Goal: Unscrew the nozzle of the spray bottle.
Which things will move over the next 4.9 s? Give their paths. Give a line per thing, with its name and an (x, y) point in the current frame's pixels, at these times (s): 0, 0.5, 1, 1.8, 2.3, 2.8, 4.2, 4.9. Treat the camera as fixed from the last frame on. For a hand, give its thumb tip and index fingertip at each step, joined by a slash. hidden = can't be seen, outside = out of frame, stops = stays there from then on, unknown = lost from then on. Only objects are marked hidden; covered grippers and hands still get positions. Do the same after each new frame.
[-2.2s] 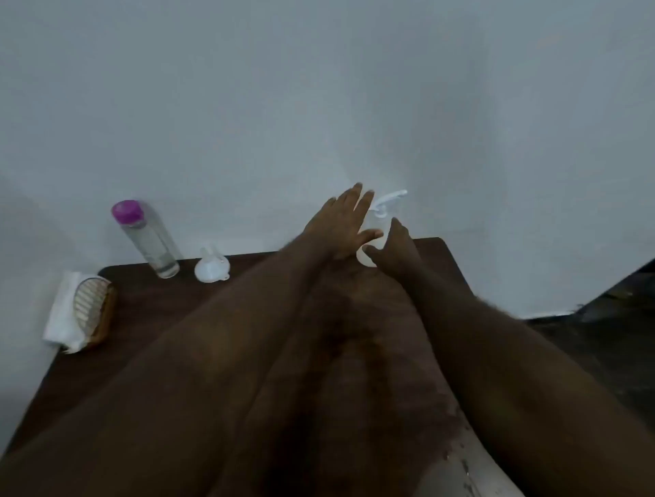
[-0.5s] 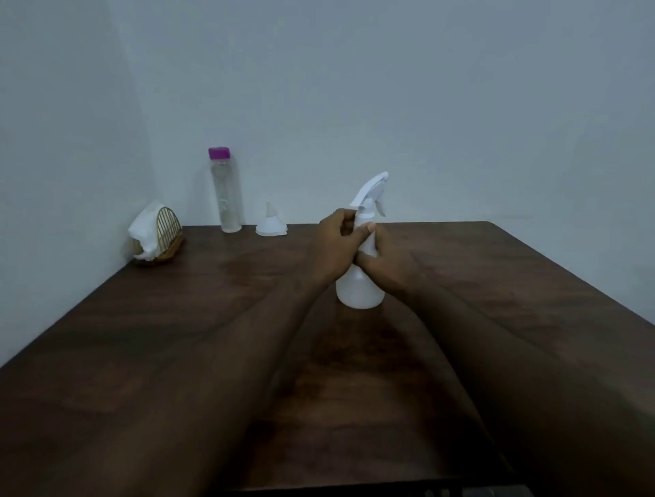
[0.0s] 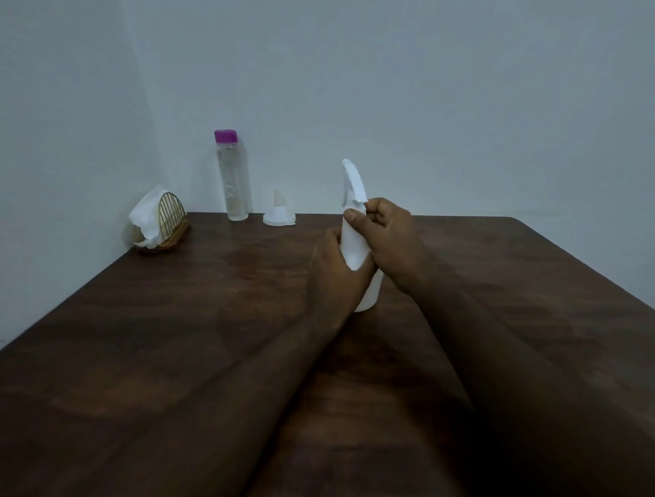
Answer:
left hand: (377, 251)/(348, 236) (383, 252)/(323, 210) (382, 244)/(331, 202) (383, 246)/(331, 201) (381, 246)/(333, 204) (387, 249)/(336, 204) (381, 251)/(331, 202) (381, 256)/(326, 205)
right hand: (348, 211)/(351, 216) (360, 217)/(352, 222) (358, 215)/(358, 213) (363, 217)/(358, 214) (360, 216)/(356, 219) (399, 209)/(387, 224) (357, 218)/(366, 209) (354, 219)/(365, 208)

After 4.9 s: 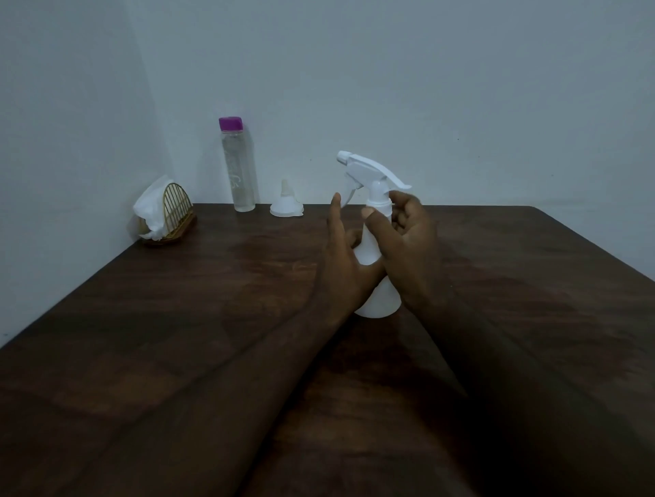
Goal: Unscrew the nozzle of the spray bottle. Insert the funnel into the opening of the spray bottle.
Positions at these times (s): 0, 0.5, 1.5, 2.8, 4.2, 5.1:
white translucent spray bottle body: (377, 283) (379, 282) (378, 286) (372, 277) (321, 226) (328, 229)
white trigger spray nozzle with tube: (372, 176) (373, 174) (372, 173) (467, 110) (500, 224) (489, 229)
left hand: (394, 248)/(335, 194) (393, 250)/(336, 193) (398, 249)/(338, 192) (386, 245)/(364, 219) (341, 225)/(331, 195) (343, 229)/(336, 200)
right hand: (366, 209)/(377, 197) (358, 207)/(382, 196) (375, 204)/(401, 168) (444, 129)/(449, 131) (508, 212)/(501, 215) (503, 218)/(488, 213)

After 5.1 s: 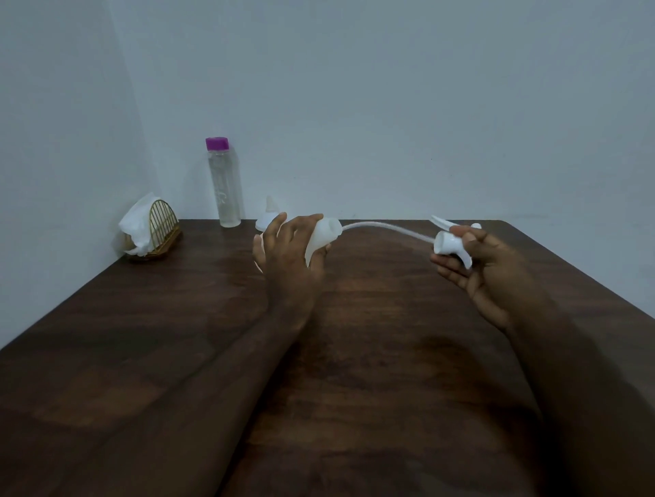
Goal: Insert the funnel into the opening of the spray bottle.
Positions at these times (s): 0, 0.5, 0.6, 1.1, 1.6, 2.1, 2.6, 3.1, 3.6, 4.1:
white translucent spray bottle body: (308, 244) (306, 246) (306, 244) (307, 245) (327, 268) (339, 281) (344, 281) (344, 284) (339, 279) (339, 279)
white trigger spray nozzle with tube: (454, 242) (454, 249) (450, 238) (449, 243) (493, 236) (573, 257) (465, 299) (465, 297) (474, 299) (474, 299)
left hand: (324, 243)/(317, 217) (323, 246)/(317, 218) (322, 245)/(316, 217) (322, 247)/(315, 218) (342, 244)/(321, 212) (353, 249)/(333, 226) (356, 248)/(330, 228) (353, 255)/(331, 232) (285, 233)/(291, 243) (250, 267)/(235, 252)
right hand: (468, 232)/(453, 228) (461, 231)/(444, 226) (464, 233)/(446, 225) (464, 232)/(445, 225) (504, 227)/(491, 224) (545, 259)/(564, 258) (474, 305)/(464, 306) (458, 304)/(467, 308) (339, 304)/(344, 315) (246, 261)/(254, 249)

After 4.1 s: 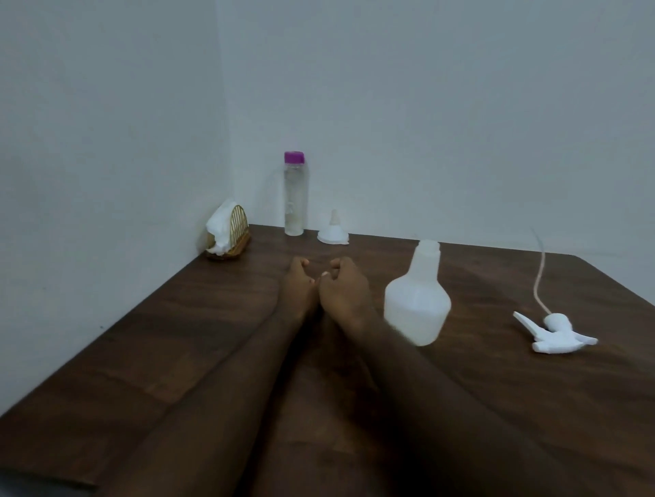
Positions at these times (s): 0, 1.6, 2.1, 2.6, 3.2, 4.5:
white plastic funnel: (333, 232) hidden hidden (366, 201) (430, 192) (432, 223)
left hand: (323, 278)/(308, 262) (298, 251)/(303, 246) unknown

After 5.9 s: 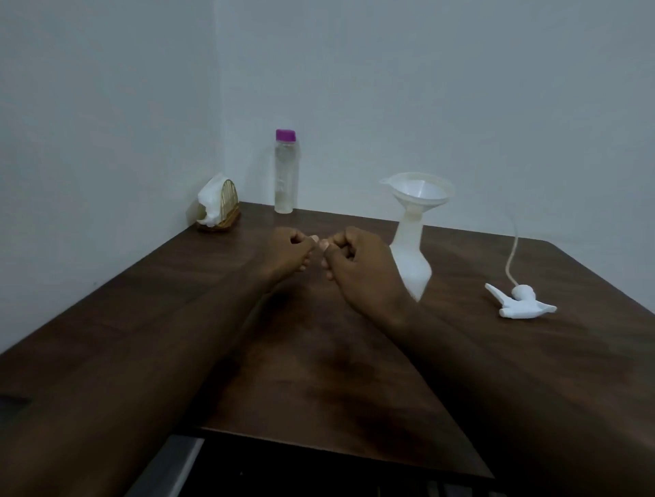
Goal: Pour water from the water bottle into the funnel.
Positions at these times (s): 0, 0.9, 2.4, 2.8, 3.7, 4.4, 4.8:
clear water bottle: (285, 177) (284, 175) (330, 255) (338, 260) stops
purple bottle cap: (286, 135) (276, 141) (342, 178) (353, 178) (367, 173) stops
left hand: (315, 237)/(315, 248) (279, 203)/(264, 196) (301, 279)/(316, 276) (316, 200)/(321, 209) (368, 188)/(372, 183) (378, 165)/(361, 170) (344, 122)/(355, 152)
right hand: (324, 239)/(324, 253) (269, 186)/(294, 177) (314, 249)/(333, 233) (317, 256)/(324, 249) (315, 266)/(317, 259) (303, 256)/(319, 250) (311, 259)/(324, 248)

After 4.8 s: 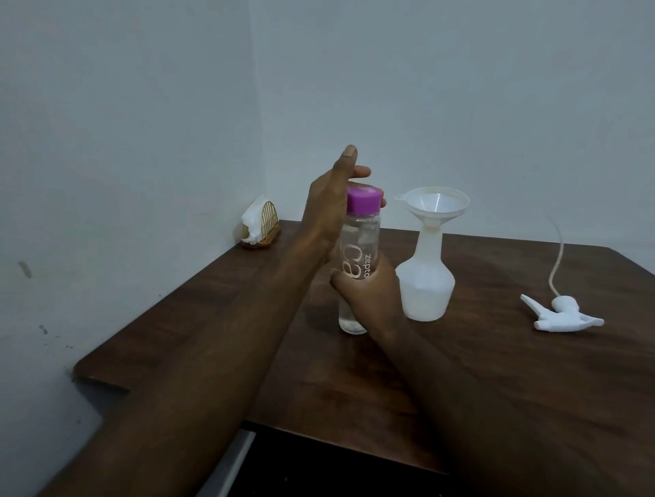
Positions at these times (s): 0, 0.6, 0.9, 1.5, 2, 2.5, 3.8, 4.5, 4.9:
clear water bottle: (357, 272) (359, 270) (358, 271) (359, 268) (359, 269) (359, 265) (387, 267) (489, 270) (522, 249)
purple bottle cap: (363, 200) (362, 197) (360, 197) (363, 195) (365, 195) (369, 174) (321, 289) hidden hidden
left hand: (353, 151)/(366, 175) (328, 159)/(343, 180) (348, 158)/(361, 175) (340, 167)/(347, 171) (383, 182)/(369, 169) (369, 167)/(356, 162) (353, 204)/(357, 230) (399, 193)/(398, 207) (406, 190)/(403, 199)
right hand: (332, 272)/(346, 262) (334, 271)/(351, 257) (334, 272)/(350, 258) (335, 270)/(352, 258) (332, 268)/(354, 253) (329, 263)/(360, 249) (367, 265)/(385, 250) (466, 265)/(479, 250) (495, 247)/(511, 231)

